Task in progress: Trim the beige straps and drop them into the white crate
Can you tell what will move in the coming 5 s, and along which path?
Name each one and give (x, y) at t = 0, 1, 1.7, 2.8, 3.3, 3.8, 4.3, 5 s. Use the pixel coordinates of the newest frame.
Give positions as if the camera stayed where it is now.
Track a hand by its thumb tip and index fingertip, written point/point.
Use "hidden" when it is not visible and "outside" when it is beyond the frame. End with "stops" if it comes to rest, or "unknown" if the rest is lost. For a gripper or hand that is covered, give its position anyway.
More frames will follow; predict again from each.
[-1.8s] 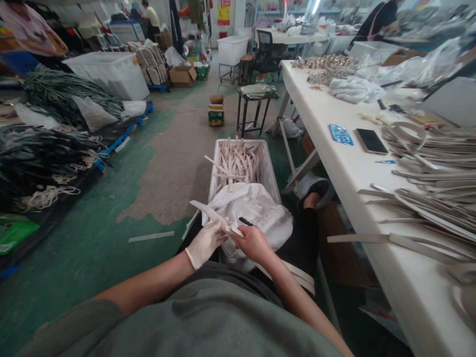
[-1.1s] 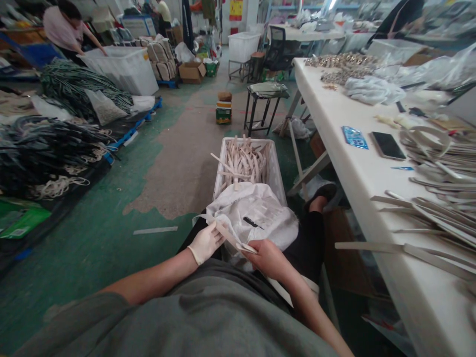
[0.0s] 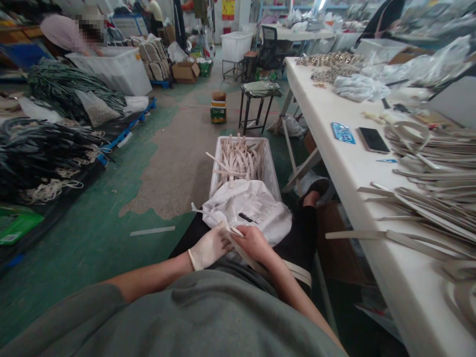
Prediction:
beige strap: (242, 250) (238, 250) (238, 240) (223, 223) (245, 240) (246, 244) (273, 236) (266, 214)
beige strap: (296, 269) (293, 271) (298, 274) (299, 284) (299, 212) (280, 221) (325, 231) (324, 254)
beige strap: (300, 277) (297, 278) (302, 280) (297, 286) (295, 212) (277, 223) (322, 232) (321, 255)
clear plastic sleeve: (210, 216) (205, 219) (213, 209) (215, 214) (234, 258) (234, 253) (263, 238) (261, 208)
left hand: (226, 224)/(233, 227) (222, 224)/(225, 228) (227, 217)/(229, 220) (177, 164)/(180, 159) (252, 228)/(256, 231) (268, 231)/(270, 227) (259, 252)/(254, 250) (257, 178)/(254, 182)
right hand: (232, 233)/(232, 240) (230, 244)/(236, 254) (236, 241)/(237, 249) (286, 280)/(280, 289) (281, 209)/(270, 201) (265, 219)/(268, 226) (310, 222)/(307, 231) (307, 248)/(303, 248)

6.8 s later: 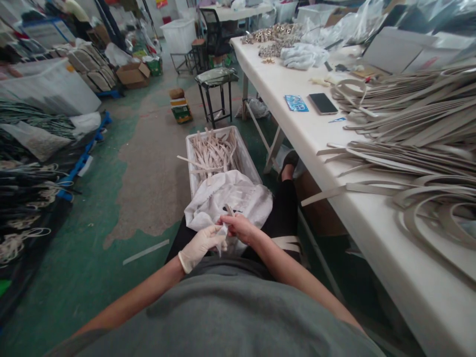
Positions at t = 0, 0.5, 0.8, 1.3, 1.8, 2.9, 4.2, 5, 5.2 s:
beige strap: (284, 240) (243, 183) (241, 184) (237, 208) (232, 211) (239, 218) (187, 220) (212, 226) (214, 225)
beige strap: (288, 247) (240, 185) (238, 185) (291, 241) (290, 244) (294, 249) (271, 240) (276, 240) (277, 240)
clear plastic sleeve: (222, 235) (229, 210) (233, 214) (222, 210) (219, 210) (215, 205) (82, 195) (180, 216) (182, 217)
left hand: (228, 236)/(228, 235) (230, 228)/(232, 233) (239, 239)/(236, 245) (218, 206)/(218, 208) (226, 213)/(225, 212) (216, 196)/(214, 202) (160, 208)/(162, 209) (199, 220)/(199, 224) (200, 219)/(200, 222)
right hand: (219, 216)/(219, 224) (231, 188)/(226, 194) (229, 188)/(224, 195) (228, 218)/(228, 220) (225, 216)/(223, 222) (245, 223)/(251, 236) (202, 225)/(205, 235) (217, 226)/(222, 232) (218, 225)/(223, 233)

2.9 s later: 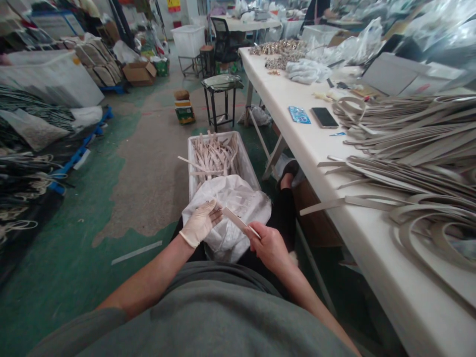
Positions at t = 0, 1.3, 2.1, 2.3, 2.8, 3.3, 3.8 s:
beige strap: (239, 223) (186, 222) (211, 229) (212, 229) (216, 226) (221, 229) (218, 234)
beige strap: (293, 258) (270, 248) (275, 248) (276, 248) (283, 252) (281, 254) (284, 257)
clear plastic sleeve: (216, 208) (81, 190) (179, 217) (181, 219) (190, 213) (199, 218) (204, 230)
left hand: (217, 200)/(214, 205) (160, 208)/(161, 210) (198, 222)/(197, 227) (199, 221)/(198, 225) (196, 213)/(195, 216) (204, 219)/(204, 221) (198, 217)/(208, 222)
right hand: (245, 229)/(250, 243) (201, 228)/(203, 238) (215, 230)/(220, 236) (217, 229)/(222, 237) (226, 229)/(230, 240) (231, 231)/(226, 224) (236, 230)/(235, 239)

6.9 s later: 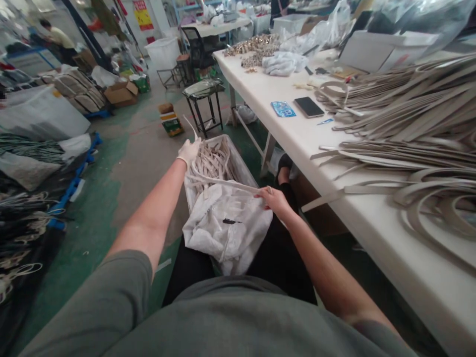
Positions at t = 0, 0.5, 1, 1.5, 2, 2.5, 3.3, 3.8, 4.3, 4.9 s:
beige strap: hidden (278, 220) (302, 260) (235, 202) (268, 200) (269, 199) (267, 192) (246, 188) (244, 198) (240, 211)
clear plastic sleeve: hidden hidden hidden (222, 218) (231, 201) (231, 198) (234, 204) (207, 201) (222, 215) (212, 212)
left hand: (199, 140)/(193, 141) (233, 209)/(224, 208) (223, 205)/(225, 208) (226, 233)/(226, 231) (213, 237)/(219, 229) (211, 255)/(212, 255) (216, 275)/(217, 274) (185, 212)/(187, 219) (230, 222)/(232, 221) (214, 209)/(216, 212)
right hand: (259, 190)/(257, 194) (273, 206)/(261, 208) (260, 221)/(254, 225) (214, 207)/(216, 211) (244, 154)/(245, 159) (243, 151)/(244, 155) (247, 143)/(246, 148) (240, 170)/(234, 179) unknown

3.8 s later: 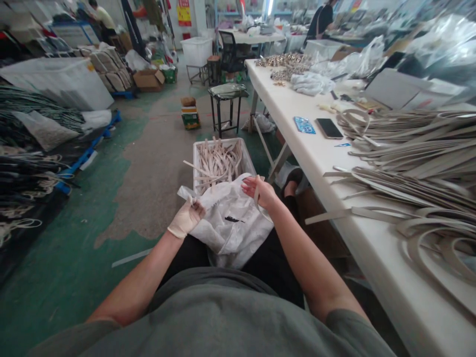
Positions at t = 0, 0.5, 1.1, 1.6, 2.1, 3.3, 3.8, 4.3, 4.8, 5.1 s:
beige strap: (257, 190) (254, 198) (250, 209) (240, 220) (240, 221) (209, 236) (212, 227) (220, 227) (225, 234) (209, 224)
clear plastic sleeve: (219, 193) (232, 210) (223, 205) (224, 206) (225, 209) (171, 228) (186, 221) (195, 217) (204, 223) (200, 222)
left hand: (197, 199)/(198, 206) (239, 217)/(240, 216) (226, 202)/(226, 205) (226, 202)/(225, 206) (227, 205)/(227, 209) (192, 227)/(199, 229) (196, 221)/(202, 221) (202, 218)/(207, 218) (210, 224)/(216, 226) (217, 230)/(223, 229)

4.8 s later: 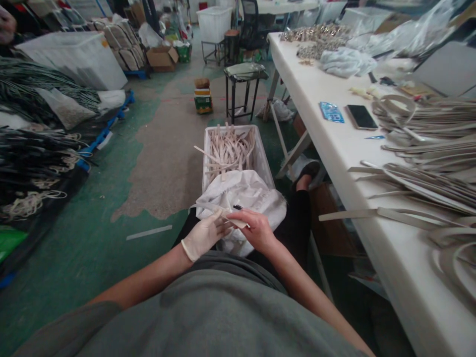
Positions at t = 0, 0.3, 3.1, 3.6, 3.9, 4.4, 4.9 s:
beige strap: (235, 222) (219, 211) hidden hidden hidden hidden hidden
clear plastic sleeve: hidden hidden hidden hidden hidden (228, 193) (231, 214)
right hand: (235, 223)/(226, 219) (233, 220)/(225, 220) (278, 189)/(279, 185) (264, 219)/(259, 216) (259, 223)/(247, 216) (253, 227)/(244, 227) (248, 216)/(235, 227)

